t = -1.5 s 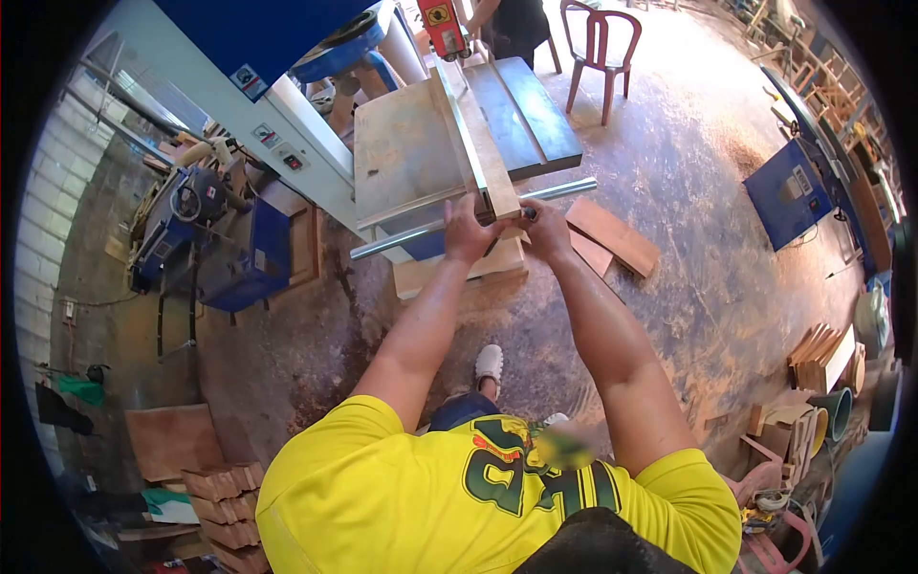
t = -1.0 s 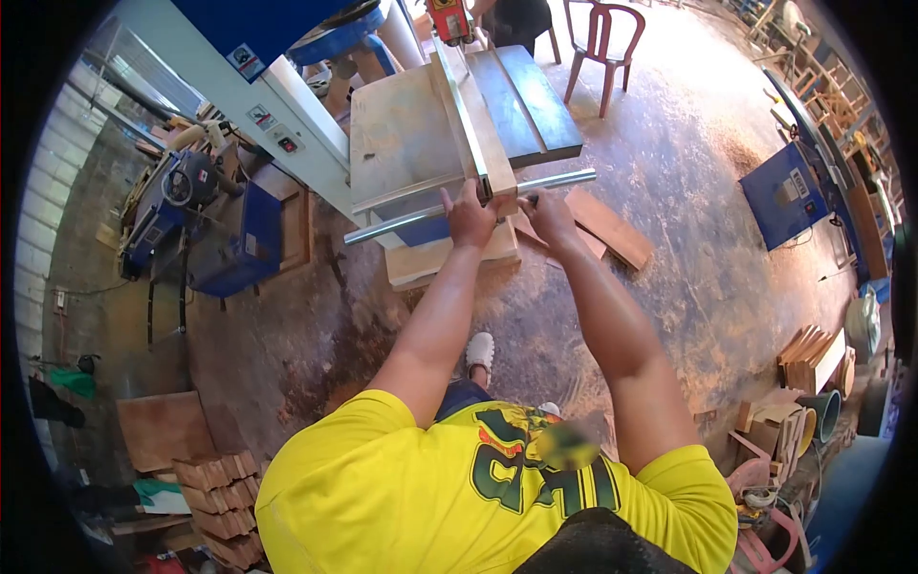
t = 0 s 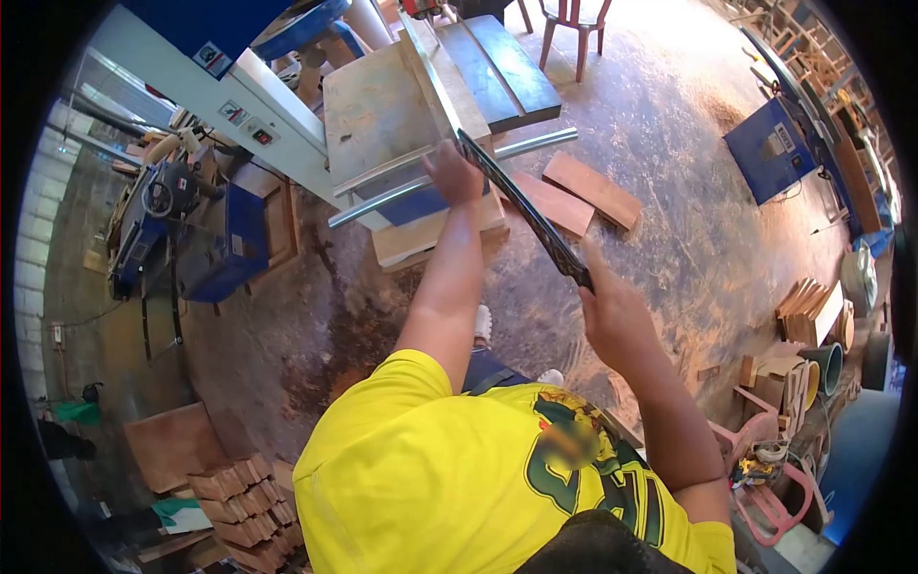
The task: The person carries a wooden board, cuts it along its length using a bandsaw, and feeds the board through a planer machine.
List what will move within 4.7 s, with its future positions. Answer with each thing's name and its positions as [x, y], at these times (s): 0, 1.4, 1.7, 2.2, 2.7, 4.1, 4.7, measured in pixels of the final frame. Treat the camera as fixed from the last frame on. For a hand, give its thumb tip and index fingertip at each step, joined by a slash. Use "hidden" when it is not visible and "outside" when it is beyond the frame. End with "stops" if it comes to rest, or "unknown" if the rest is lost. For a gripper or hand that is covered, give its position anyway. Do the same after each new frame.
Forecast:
long pale wooden board: [452, 80] [457, 77] [457, 79] [455, 74] [454, 72] [447, 60] [443, 53]
long black push stick: [531, 212] [498, 161] [495, 161] [493, 153] [490, 146] [480, 128] [477, 119]
left hand: [478, 146]/[453, 144] [446, 328]/[436, 300] [443, 331]/[429, 310] stops
right hand: [591, 287]/[597, 240] [547, 232]/[533, 194] [542, 230]/[526, 195] [540, 214]/[524, 180] [540, 211]/[520, 176] [520, 186]/[508, 160] [515, 174]/[504, 145]

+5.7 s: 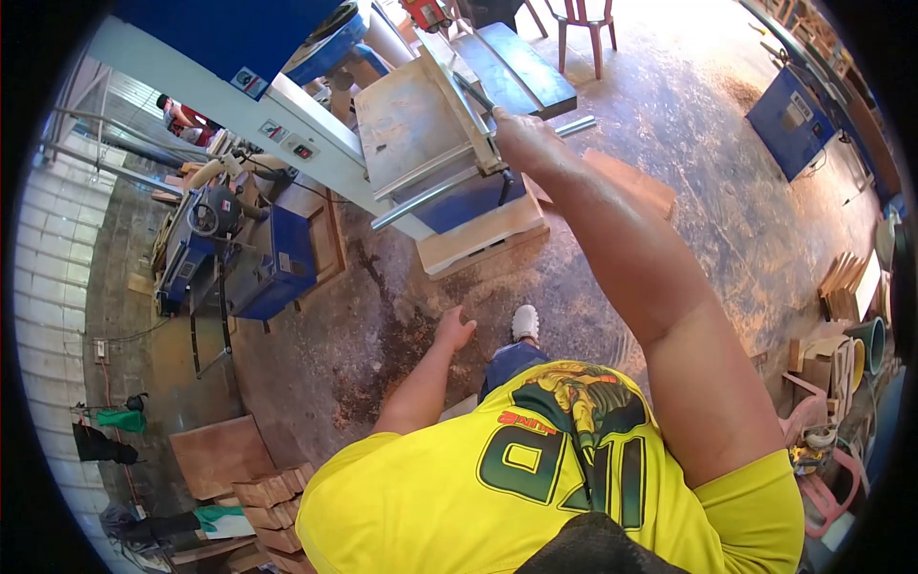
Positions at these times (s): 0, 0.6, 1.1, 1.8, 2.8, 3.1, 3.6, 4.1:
long pale wooden board: [440, 52] [439, 50] [435, 48] [431, 44] [429, 42] [426, 42] stops
long black push stick: [475, 93] [470, 88] [466, 85] [461, 78] [455, 74] [451, 73] [449, 72] [445, 68]
right hand: [509, 129]/[503, 123] [499, 109]/[499, 113] [492, 101]/[498, 109] [489, 94]/[489, 99] [476, 89]/[484, 94] [472, 86]/[481, 92] [483, 94]/[480, 87] [478, 90]/[472, 82]

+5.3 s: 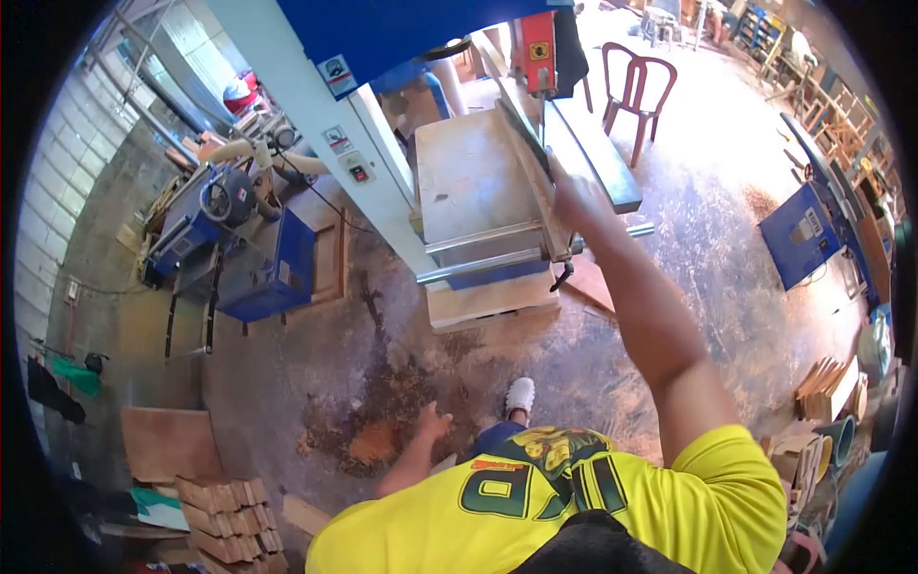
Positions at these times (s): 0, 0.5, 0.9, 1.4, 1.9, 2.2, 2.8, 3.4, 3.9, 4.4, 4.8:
long pale wooden board: [495, 69] [495, 69] [495, 69] [495, 69] [495, 69] [495, 69] [495, 69] [579, 148] [571, 153] [608, 267] [632, 372]
long black push stick: [528, 141] [581, 400] [600, 439] [614, 469] [625, 556] outside stops
left hand: [450, 416]/[433, 400] [473, 369]/[459, 358] [390, 194]/[372, 187] [390, 186]/[365, 177] [517, 371]/[532, 355] [577, 386]/[592, 373] [633, 407]/[639, 391] [654, 238]/[634, 210] [659, 264]/[641, 237] [712, 450]/[686, 439] outside
right hand: [565, 199]/[553, 169] [626, 443]/[624, 420] [635, 479]/[638, 472] [617, 507]/[618, 505] [586, 567]/[582, 570] [543, 569]/outside [691, 441]/[692, 440] [645, 241]/[637, 231] [762, 187]/[752, 208] [648, 246]/[623, 271] [651, 317]/[634, 337]

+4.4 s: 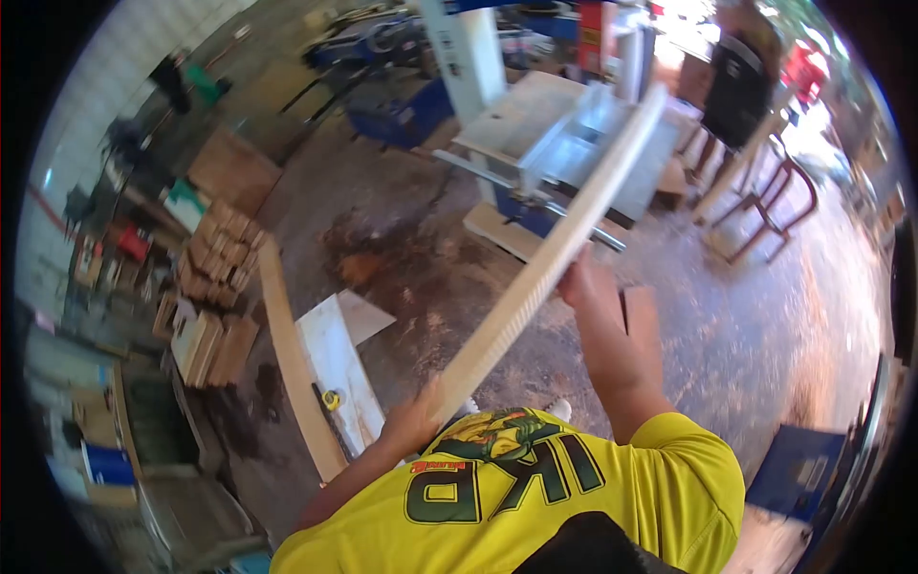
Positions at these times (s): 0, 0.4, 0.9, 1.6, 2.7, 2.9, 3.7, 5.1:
long pale wooden board: [562, 247] [456, 313] [384, 203] [289, 126] [286, 106] [288, 104] [292, 99] [321, 63]
left hand: [442, 418]/[431, 372] [306, 443]/[298, 424] [274, 330]/[257, 317] [270, 285]/[262, 288] [240, 204]/[235, 211] [249, 196]/[246, 202] [273, 141]/[273, 135] [363, 156]/[376, 158]
right hand: [589, 244]/[557, 248] [517, 276]/[490, 275] [355, 179]/[351, 166] [294, 125]/[296, 132] [294, 125]/[293, 132] [292, 121]/[293, 129] [341, 179]/[346, 190] [337, 243]/[338, 252]

